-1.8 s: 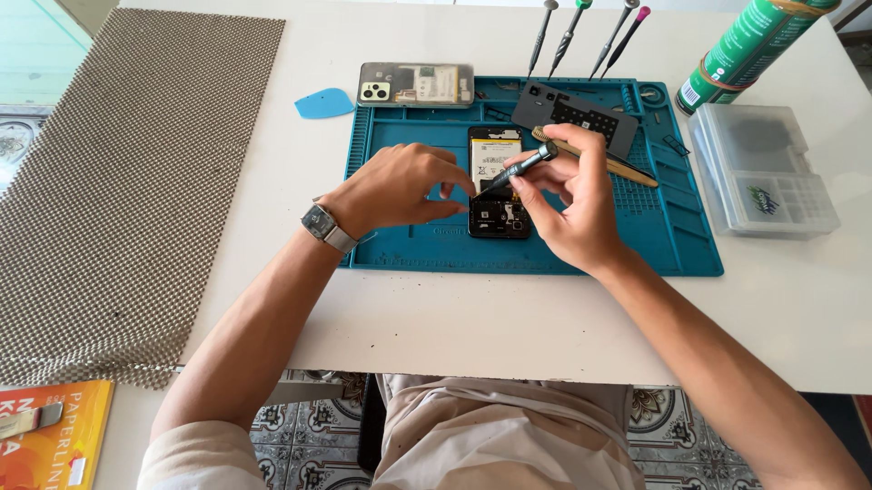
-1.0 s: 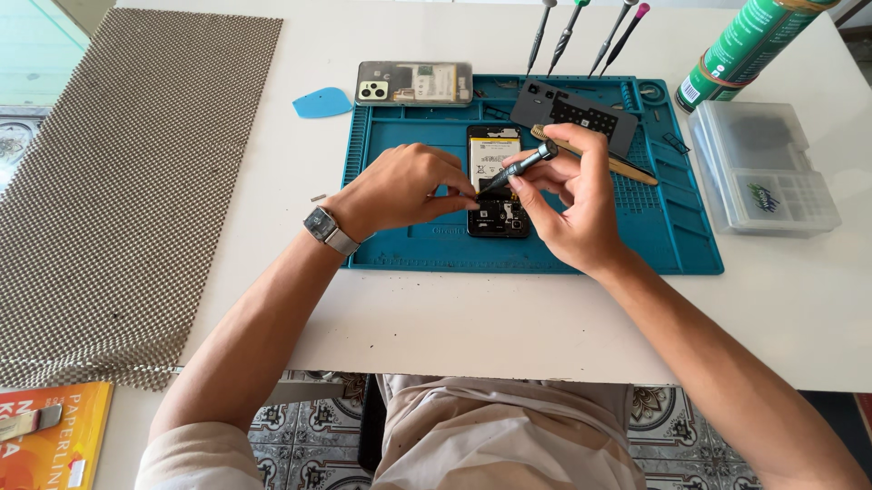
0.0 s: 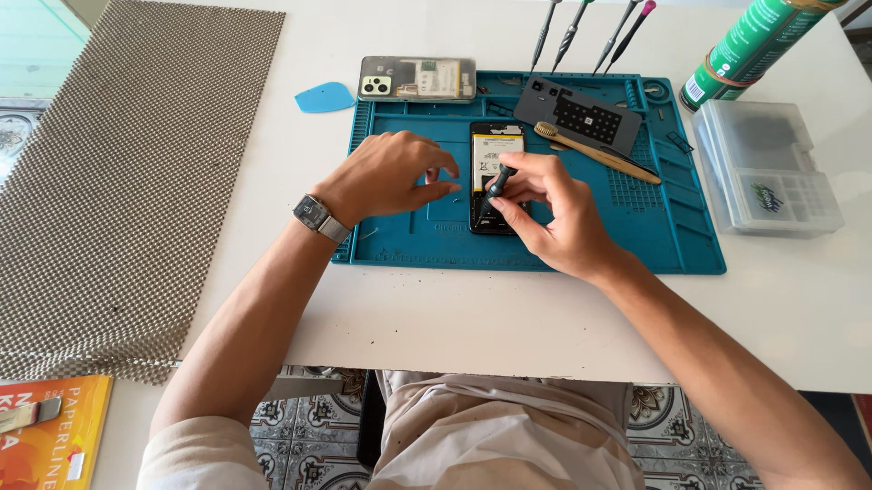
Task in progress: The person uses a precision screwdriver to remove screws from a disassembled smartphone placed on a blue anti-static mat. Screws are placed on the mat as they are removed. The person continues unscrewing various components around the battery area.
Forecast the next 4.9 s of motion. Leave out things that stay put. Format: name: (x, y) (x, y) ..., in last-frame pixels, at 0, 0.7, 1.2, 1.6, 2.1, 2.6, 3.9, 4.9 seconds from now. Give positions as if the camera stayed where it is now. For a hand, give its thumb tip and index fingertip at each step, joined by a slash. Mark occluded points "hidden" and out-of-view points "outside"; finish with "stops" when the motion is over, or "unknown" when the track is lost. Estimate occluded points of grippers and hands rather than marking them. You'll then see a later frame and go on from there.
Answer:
dark metal precision screwdriver: (495, 191) (486, 197) (488, 199) (487, 199) (489, 196) (487, 198) (495, 193) (567, 152)
left hand: (452, 190)/(452, 177) (450, 192)/(453, 179) (449, 193)/(452, 178) (448, 193)/(451, 180) (442, 206)/(446, 201) (449, 201)/(447, 194) (445, 193)/(445, 190) (491, 180)/(493, 188)
right hand: (497, 206)/(504, 160) (493, 218)/(490, 179) (494, 223)/(494, 183) (492, 222)/(495, 188) (493, 225)/(498, 176) (492, 225)/(494, 177) (497, 212)/(505, 173) (566, 162)/(621, 139)

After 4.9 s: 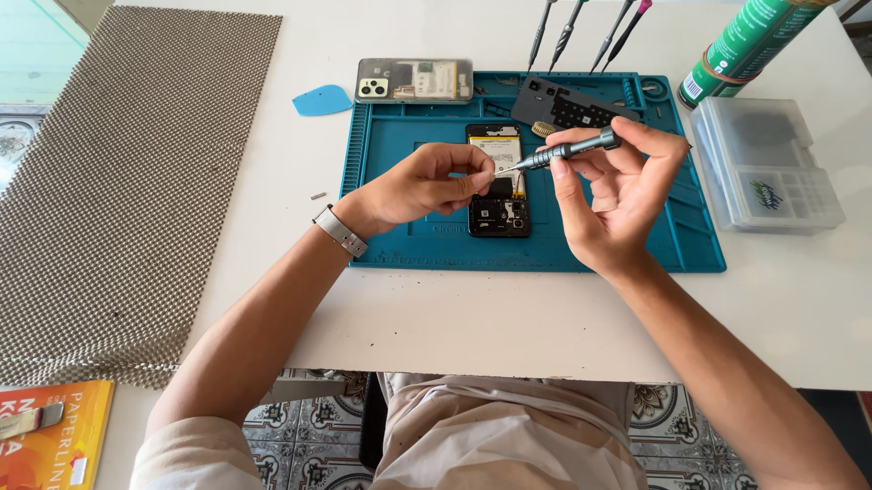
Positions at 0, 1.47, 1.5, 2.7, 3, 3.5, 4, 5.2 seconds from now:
dark metal precision screwdriver: (561, 151) (559, 152) (559, 152) (527, 169) (516, 182) (516, 181) (513, 185) (514, 192)
left hand: (487, 181)/(489, 188) (487, 178)/(491, 188) (488, 178)/(491, 188) (473, 168)/(459, 177) (446, 169)/(419, 186) (452, 185)/(425, 191) (452, 181)/(426, 188) (449, 177)/(425, 189)
right hand: (560, 162)/(615, 137) (558, 163)/(612, 138) (558, 162)/(611, 138) (519, 184)/(530, 139) (510, 192)/(517, 148) (510, 193)/(517, 151) (508, 199)/(512, 158) (515, 196)/(526, 184)

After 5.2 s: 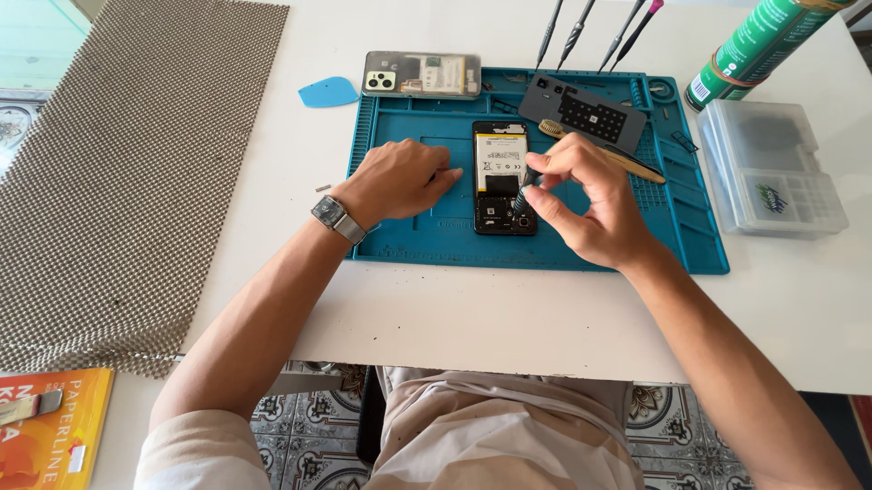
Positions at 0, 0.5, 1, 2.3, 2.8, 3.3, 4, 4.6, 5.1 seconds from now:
dark metal precision screwdriver: (525, 189) (526, 185) (522, 186) (523, 179) (500, 177) (497, 176) (521, 160) stops
left hand: (457, 174)/(433, 185) (456, 179)/(437, 183) (441, 196)/(461, 188) (464, 191)/(459, 188) (448, 191)/(459, 187) (448, 191)/(459, 188) (468, 191)/(465, 184) (468, 189)/(468, 183) (471, 189)/(471, 182)
right hand: (525, 193)/(537, 181) (525, 194)/(535, 176) (519, 205)/(525, 169) (518, 195)/(524, 149) (498, 191)/(529, 164) (496, 185)/(524, 160) (519, 171)/(554, 144) stops

